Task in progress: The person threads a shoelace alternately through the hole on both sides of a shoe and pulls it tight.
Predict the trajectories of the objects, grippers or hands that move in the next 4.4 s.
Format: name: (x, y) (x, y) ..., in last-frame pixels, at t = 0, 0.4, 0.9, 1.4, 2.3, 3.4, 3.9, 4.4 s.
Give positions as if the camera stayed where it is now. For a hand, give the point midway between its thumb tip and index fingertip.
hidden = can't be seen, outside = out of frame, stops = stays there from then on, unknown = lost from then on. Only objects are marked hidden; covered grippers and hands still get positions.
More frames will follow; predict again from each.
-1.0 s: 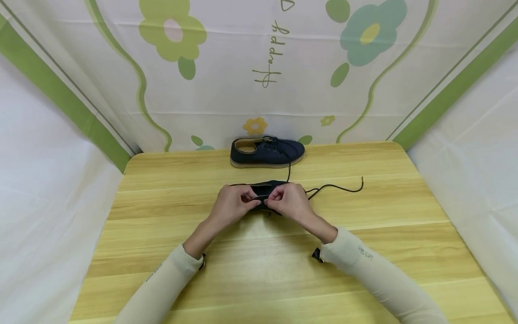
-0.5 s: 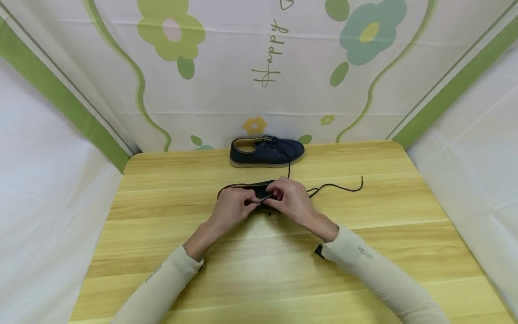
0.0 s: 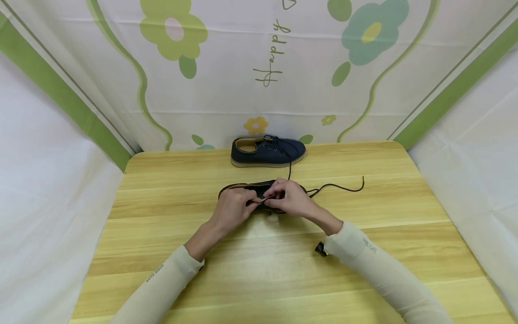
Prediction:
black shoelace: (312, 193) (313, 192) (280, 192) (289, 199) (299, 182) (303, 182) stops
left hand: (259, 204) (259, 204) (260, 202) (260, 201) (260, 201) (260, 199) (260, 198) (259, 193)
right hand: (263, 202) (262, 199) (272, 179) (295, 170) (352, 157) (377, 156) (367, 150) (331, 159)

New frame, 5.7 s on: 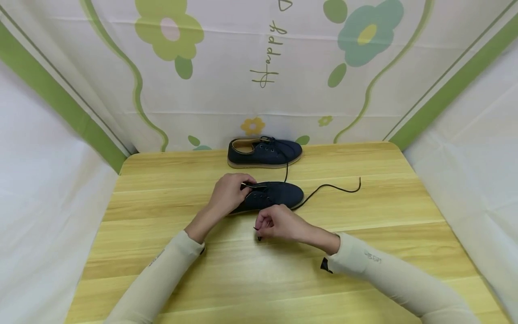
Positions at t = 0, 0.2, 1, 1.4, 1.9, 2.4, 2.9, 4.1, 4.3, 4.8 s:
black shoelace: (296, 207) (297, 207) (283, 210) (283, 210) (275, 212) (275, 212) (287, 210) stops
right hand: (257, 236) (257, 242) (261, 255) (259, 253) (283, 221) (337, 187) (365, 188) (338, 170) (325, 169) (288, 168)

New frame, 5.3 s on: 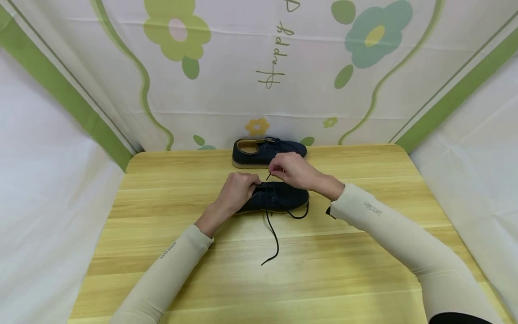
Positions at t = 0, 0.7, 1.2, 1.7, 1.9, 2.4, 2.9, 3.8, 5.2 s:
black shoelace: (279, 212) (281, 213) (279, 213) (276, 213) (277, 213) (276, 213) (274, 212) (277, 191) (284, 181)
right hand: (270, 174) (267, 181) (266, 181) (265, 182) (264, 183) (262, 181) (265, 177) (300, 174) (364, 152)

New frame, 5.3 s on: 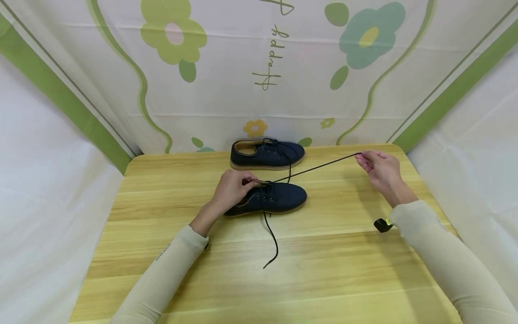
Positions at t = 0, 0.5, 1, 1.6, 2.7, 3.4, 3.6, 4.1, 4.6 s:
black shoelace: (278, 181) (279, 180) (279, 180) (280, 185) (267, 207) (267, 212) stops
left hand: (259, 184) (258, 184) (258, 184) (258, 187) (254, 203) stops
right hand: (365, 151) (385, 147) (381, 145) (344, 140) (270, 168) (254, 187) (256, 188) (261, 192) (262, 196)

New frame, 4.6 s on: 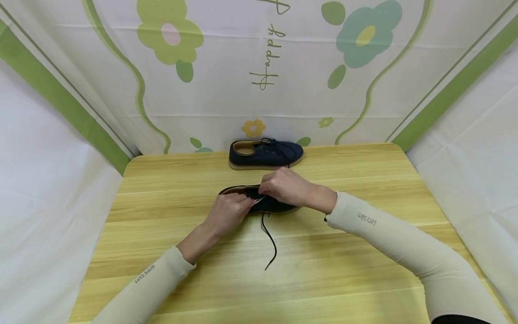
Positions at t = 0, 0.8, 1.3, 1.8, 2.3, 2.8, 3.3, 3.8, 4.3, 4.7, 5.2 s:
black shoelace: (263, 214) (261, 215) (261, 214) (261, 215) (262, 215) (262, 216) (263, 216) (264, 216) (265, 216) (271, 213) (272, 203)
right hand: (260, 195) (259, 198) (258, 200) (258, 198) (255, 198) (255, 200) (255, 198) (254, 196) (257, 196) (271, 186) (295, 176)

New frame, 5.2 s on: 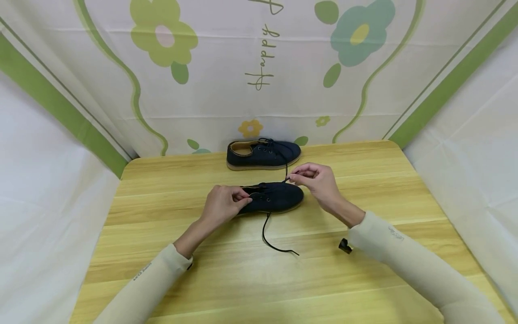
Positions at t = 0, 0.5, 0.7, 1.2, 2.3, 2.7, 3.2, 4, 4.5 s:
navy blue shoe: (268, 198) (268, 198) (267, 198) (267, 198) (267, 199) (267, 198) (267, 199) (264, 201) (257, 199)
black shoelace: (270, 202) (272, 193) (274, 191) (276, 192) (276, 191) (276, 191) (276, 196) (274, 213) (262, 225)
left hand: (250, 201) (249, 201) (249, 200) (249, 201) (250, 202) (249, 202) (247, 197) (250, 189) (251, 188)
right hand: (292, 175) (327, 161) (336, 160) (356, 161) (373, 159) (370, 158) (340, 155) (263, 185) (245, 208)

